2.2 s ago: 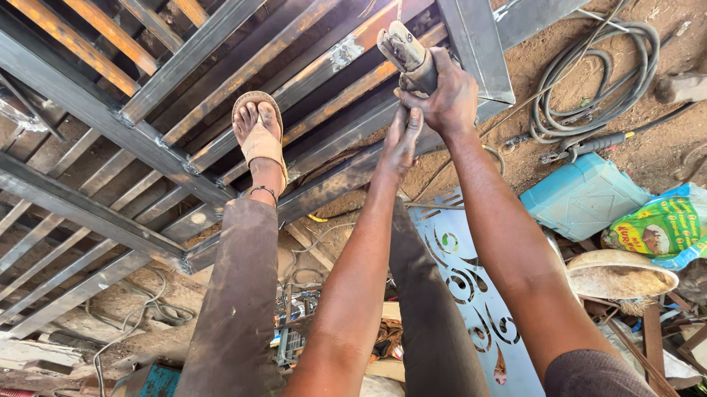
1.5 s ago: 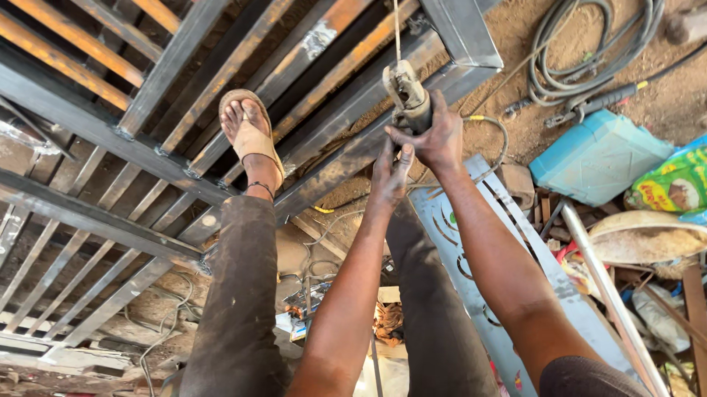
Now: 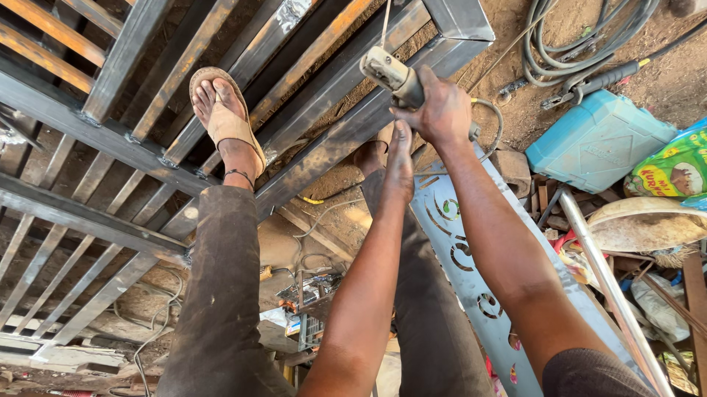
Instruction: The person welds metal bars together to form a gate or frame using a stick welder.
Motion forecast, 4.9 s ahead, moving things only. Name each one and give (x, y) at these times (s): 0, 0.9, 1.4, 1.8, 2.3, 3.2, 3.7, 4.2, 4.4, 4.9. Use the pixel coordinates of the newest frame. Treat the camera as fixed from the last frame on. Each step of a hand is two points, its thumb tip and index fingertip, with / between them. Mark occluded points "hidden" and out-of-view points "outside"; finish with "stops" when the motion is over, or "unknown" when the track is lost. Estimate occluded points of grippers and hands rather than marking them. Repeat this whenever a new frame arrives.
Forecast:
welding electrode holder with rod: (403, 84) (395, 88) (408, 83) (409, 82) (464, 60) (403, 81) (407, 80) stops
left hand: (401, 121)/(397, 116) (404, 128)/(397, 114) (415, 121)/(404, 106) (417, 119)/(405, 105) (442, 130)/(411, 100) (419, 114)/(410, 104) (420, 115)/(412, 99) (415, 116)/(401, 104) stops
right hand: (391, 110)/(418, 79) (386, 109)/(407, 82) (397, 109)/(422, 80) (399, 110)/(423, 80) (428, 81)/(447, 59) (398, 109)/(420, 80) (397, 105)/(423, 79) stops

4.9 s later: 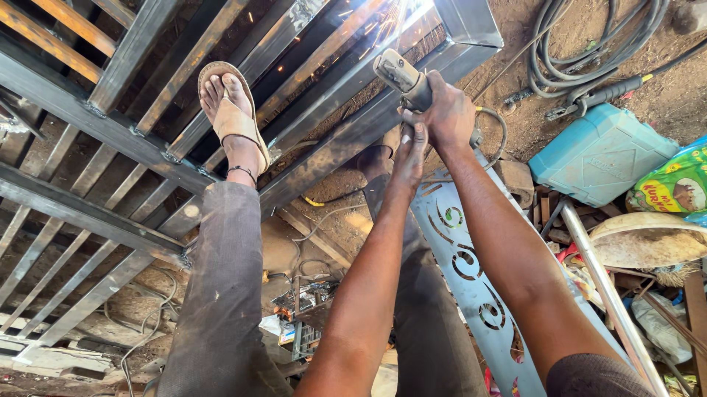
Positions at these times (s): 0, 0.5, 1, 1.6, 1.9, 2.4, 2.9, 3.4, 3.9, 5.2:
welding electrode holder with rod: (413, 87) (413, 86) (407, 96) (415, 86) (410, 95) (418, 87) (417, 90) (417, 104) (442, 114) (438, 104)
left hand: (420, 123)/(409, 111) (418, 122)/(409, 115) (418, 128)/(407, 117) (422, 124)/(408, 110) (423, 126)/(411, 113) (423, 125)/(412, 112) (421, 127)/(413, 114) (418, 134)/(409, 119) (417, 142)/(407, 133) (428, 141)/(398, 119)
right hand: (400, 112)/(427, 84) (401, 112)/(426, 82) (397, 119)/(417, 86) (404, 112)/(430, 81) (400, 116)/(423, 91) (405, 112)/(431, 87) (403, 114)/(429, 88) (401, 124)/(423, 97) (409, 126)/(447, 103) (409, 115)/(442, 96)

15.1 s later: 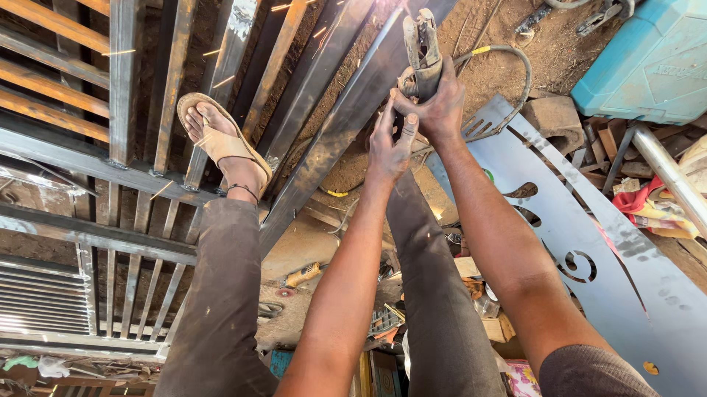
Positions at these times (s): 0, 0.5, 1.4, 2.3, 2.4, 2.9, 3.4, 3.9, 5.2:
welding electrode holder with rod: (424, 66) (423, 64) (423, 67) (428, 69) (429, 67) (428, 80) (434, 76) stops
right hand: (394, 92)/(436, 58) (394, 93)/(440, 54) (394, 92)/(429, 63) (394, 91)/(433, 58) (394, 91)/(434, 58) (394, 101)/(436, 70) (401, 98)/(443, 70) (401, 98)/(438, 73) (403, 95)/(439, 75)

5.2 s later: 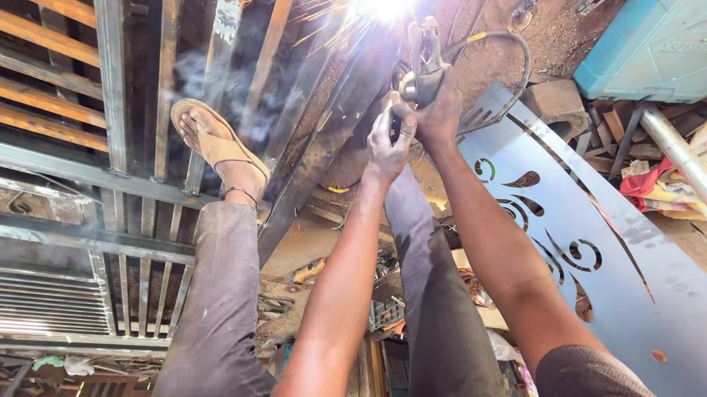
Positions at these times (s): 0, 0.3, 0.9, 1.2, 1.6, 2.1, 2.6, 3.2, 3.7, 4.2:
welding electrode holder with rod: (425, 73) (429, 74) (438, 71) (438, 73) (439, 77) (437, 76) (400, 111) (423, 149) (478, 203) (437, 274)
left hand: (414, 120)/(392, 97) (417, 120)/(391, 94) (420, 117)/(393, 94) (419, 119)/(396, 96) (419, 120)/(394, 96) (418, 122)/(393, 98) (394, 142)/(390, 133) (413, 186)/(403, 165) (467, 243)/(437, 200) (438, 353)/(419, 297)
right hand: (392, 96)/(428, 73) (395, 95)/(435, 70) (399, 86)/(438, 70) (401, 89)/(435, 74) (402, 92)/(441, 71) (399, 93)/(437, 77) (373, 134)/(412, 99) (417, 183)/(439, 141) (478, 233)/(484, 174) (433, 297)/(434, 232)

